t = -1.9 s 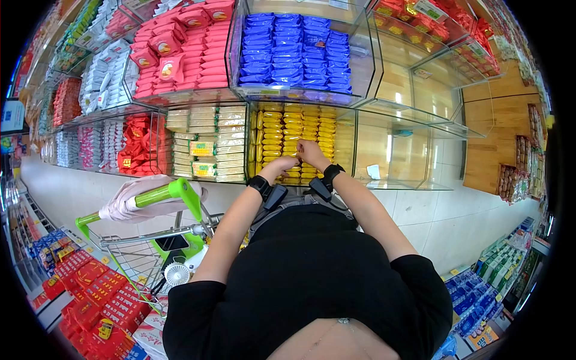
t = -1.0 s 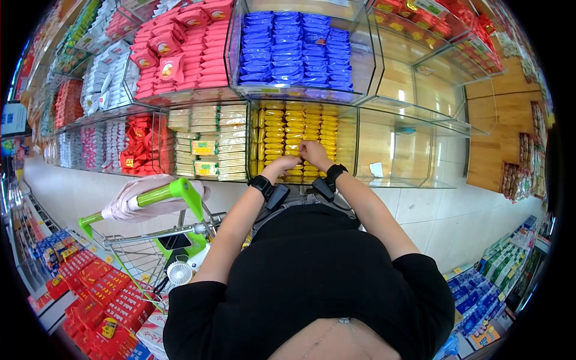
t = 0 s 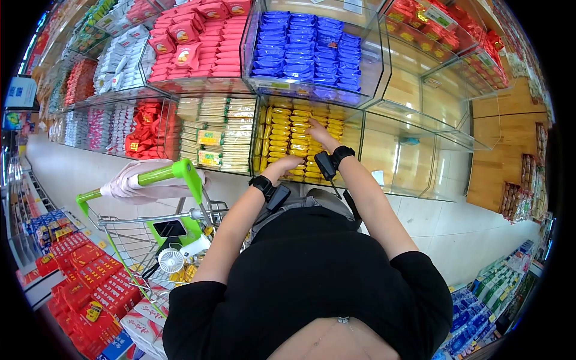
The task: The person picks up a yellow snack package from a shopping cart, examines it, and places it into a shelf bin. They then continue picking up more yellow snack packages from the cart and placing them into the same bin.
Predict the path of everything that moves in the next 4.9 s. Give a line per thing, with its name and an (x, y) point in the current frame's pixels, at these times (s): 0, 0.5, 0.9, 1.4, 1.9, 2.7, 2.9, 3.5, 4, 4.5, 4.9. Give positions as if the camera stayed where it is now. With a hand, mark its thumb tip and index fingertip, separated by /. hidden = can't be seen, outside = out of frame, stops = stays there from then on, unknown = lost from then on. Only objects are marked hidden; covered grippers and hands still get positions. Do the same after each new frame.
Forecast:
left hand: (302, 158)/(301, 158) (297, 154)/(298, 154) (284, 164)/(289, 158) (279, 214)/(284, 205) (272, 244)/(274, 233) (202, 322)/(199, 315) (197, 321)/(195, 314) (205, 306)/(205, 299) (228, 291)/(231, 289) (254, 296)/(252, 289) (249, 296)/(251, 291)
right hand: (306, 127)/(310, 116) (315, 137)/(321, 126) (320, 151)/(316, 142) (305, 209)/(297, 201) (293, 238)/(283, 232) (238, 304)/(233, 301) (232, 307)/(228, 304) (218, 313)/(216, 309) (215, 311)/(213, 308) stops

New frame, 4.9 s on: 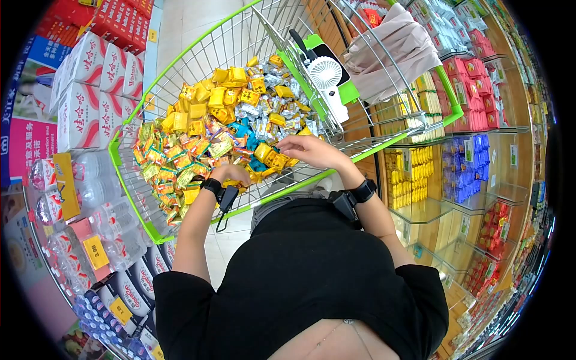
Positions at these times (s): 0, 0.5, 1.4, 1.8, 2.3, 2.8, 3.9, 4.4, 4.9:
yellow snack package: (249, 176) (252, 174) (259, 170) (279, 152) (290, 147) (300, 142) (306, 158) (299, 158) (291, 153)
left hand: (247, 183)/(248, 181) (252, 180)/(252, 180) (252, 174)/(255, 174) (255, 157)/(267, 153) (253, 157)/(274, 150) (256, 154)/(267, 149) (249, 159)/(248, 166) (249, 172)/(246, 170) (249, 172)/(245, 169)
right hand: (287, 150)/(281, 145) (293, 155)/(287, 149) (297, 155)/(291, 149) (299, 152)/(293, 139) (299, 152)/(296, 141) (305, 142)/(300, 130) (307, 151)/(298, 141) (304, 151)/(295, 140) (295, 148)/(287, 140)

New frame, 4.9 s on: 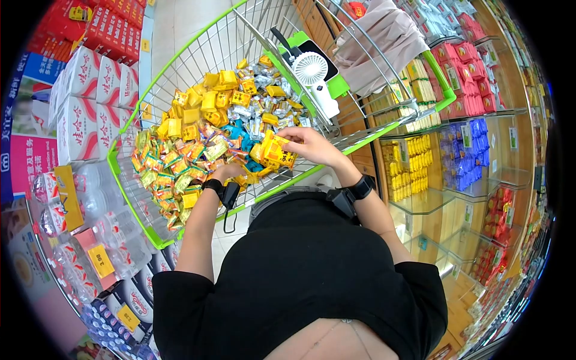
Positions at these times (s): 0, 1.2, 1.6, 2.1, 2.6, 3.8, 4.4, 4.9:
yellow snack package: (278, 149) (299, 173) (323, 173) (365, 170) (384, 181) (440, 217) (450, 217) (460, 187)
yellow snack package: (241, 178) (247, 155) (255, 121) (354, 154) (400, 184) (463, 233) (468, 227) (473, 194)
left hand: (245, 172)/(242, 170) (239, 150)/(246, 148) (225, 106)/(236, 108) (299, 119)/(309, 125) (350, 148)/(356, 150) (441, 220)/(450, 200) (449, 212)/(456, 211) (459, 178)/(468, 175)
right hand: (283, 145)/(276, 137) (302, 173)/(294, 160) (327, 171)/(320, 159) (369, 176)/(367, 154) (388, 185)/(389, 162) (448, 211)/(442, 203) (450, 219)/(449, 205) (455, 188)/(460, 183)

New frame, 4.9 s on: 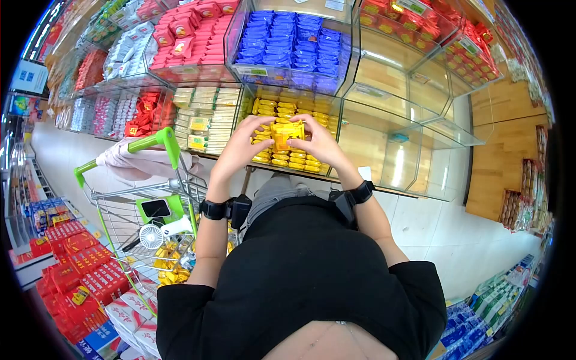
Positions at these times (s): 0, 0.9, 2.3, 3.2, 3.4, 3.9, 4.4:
yellow snack package: (289, 133) (293, 145) (281, 145) stops
yellow snack package: (287, 137) (293, 147) (281, 150) (280, 154) stops
left hand: (270, 139)/(273, 116) (273, 149)/(272, 151) (284, 159)/(282, 162) (283, 158)/(281, 163) (283, 160)/(284, 160) (284, 161)/(283, 161) (281, 158)/(277, 163)
right hand: (290, 140)/(292, 120) (295, 154)/(296, 139) (285, 153)/(289, 140) (289, 151)/(290, 158) (289, 152)/(291, 157) (287, 151)/(290, 155) (289, 156)/(294, 158)

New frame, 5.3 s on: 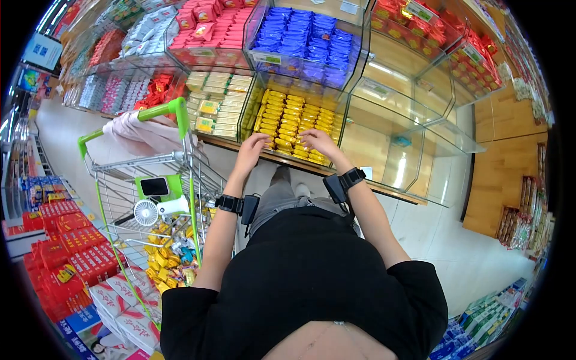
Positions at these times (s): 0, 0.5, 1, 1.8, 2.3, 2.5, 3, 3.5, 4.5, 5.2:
yellow snack package: hidden hidden hidden hidden hidden hidden (159, 247) (165, 241) (167, 248) (157, 269)
left hand: (263, 138)/(269, 134) (255, 186)/(261, 179) (243, 207)/(248, 199) (174, 262)/(174, 254) (157, 273)/(159, 267) (157, 270)/(159, 264) (160, 253)/(162, 249) (164, 240)/(161, 237) (158, 247)/(163, 242) (158, 279)/(157, 267)
right hand: (304, 135)/(300, 133) (290, 163)/(284, 158) (256, 191)/(251, 187) (174, 258)/(171, 257) (167, 267)/(166, 266) (166, 268)/(165, 267) (168, 266)/(167, 265) (168, 264)/(167, 262) (172, 264)/(171, 261) (166, 265)/(161, 257)

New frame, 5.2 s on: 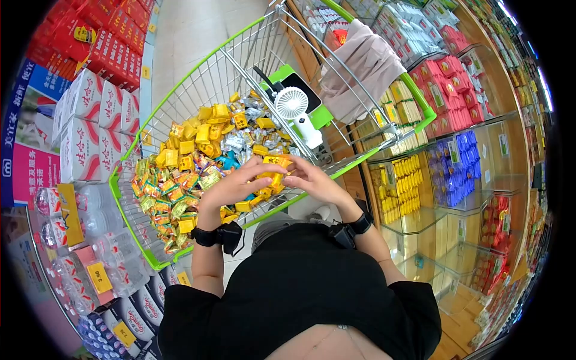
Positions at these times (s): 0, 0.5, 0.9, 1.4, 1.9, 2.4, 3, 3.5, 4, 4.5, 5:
yellow snack package: (276, 167) (290, 185) (299, 173) (298, 172) (286, 174) (273, 175) (266, 177) (268, 179) (280, 184) (295, 190) (304, 195)
yellow snack package: hidden hidden hidden hidden hidden hidden (213, 148) (212, 145) (215, 149) (246, 135) (289, 176)
left hand: (271, 180)/(283, 168) (283, 186)/(296, 177) (280, 163)/(288, 150) (283, 178)/(286, 160) (249, 147)/(260, 148) (225, 143)/(223, 150) (214, 140)/(209, 133) (216, 141)/(211, 137) (219, 154)/(212, 146) (247, 144)/(234, 134) (279, 189)/(265, 166)
right hand: (288, 176)/(282, 160) (302, 173)/(296, 163) (311, 168)/(310, 154) (309, 172)/(308, 154) (293, 174)/(290, 157) (280, 176)/(278, 160) (274, 178)/(271, 164) (276, 181)/(272, 166) (288, 185)/(285, 171) (301, 192)/(299, 176) (309, 196)/(309, 181)

